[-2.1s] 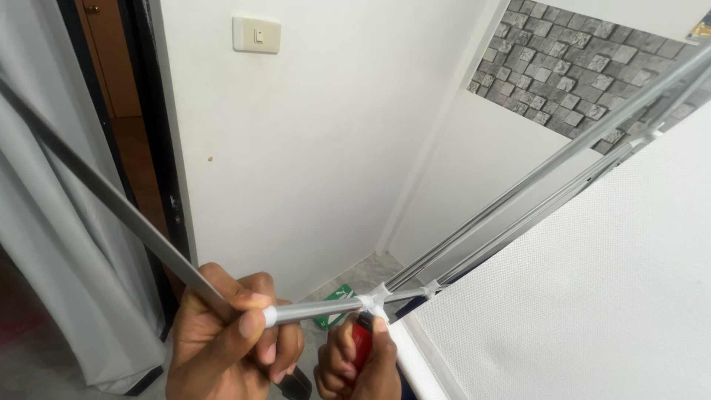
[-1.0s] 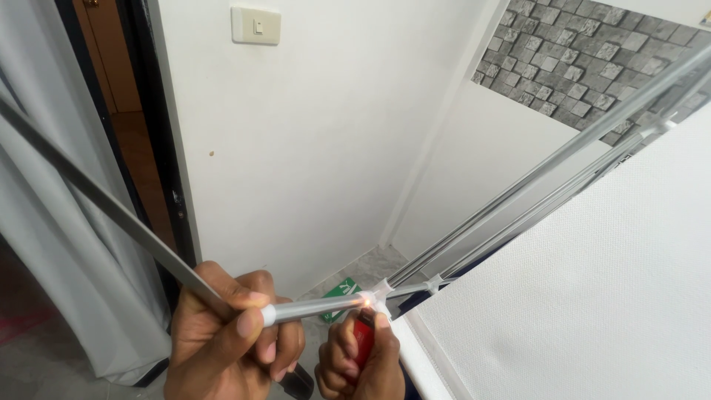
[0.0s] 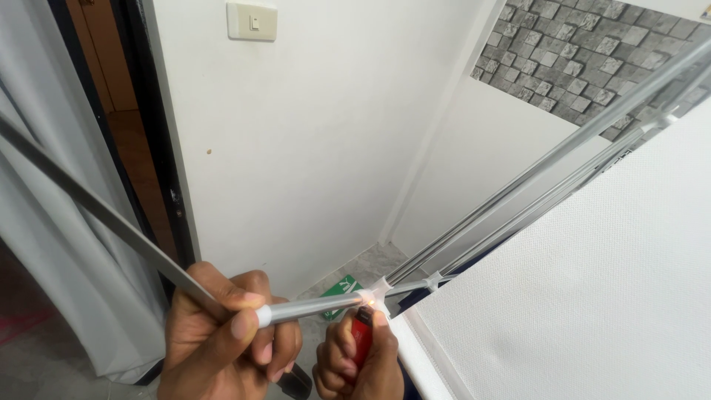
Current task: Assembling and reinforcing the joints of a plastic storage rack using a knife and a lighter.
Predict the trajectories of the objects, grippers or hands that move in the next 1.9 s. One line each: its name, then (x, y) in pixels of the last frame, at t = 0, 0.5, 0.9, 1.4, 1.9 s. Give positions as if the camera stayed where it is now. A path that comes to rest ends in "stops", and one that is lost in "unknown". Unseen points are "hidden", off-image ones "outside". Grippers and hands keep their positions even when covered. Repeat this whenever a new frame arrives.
long knife with black handle: (138, 243) (147, 245) (143, 253) stops

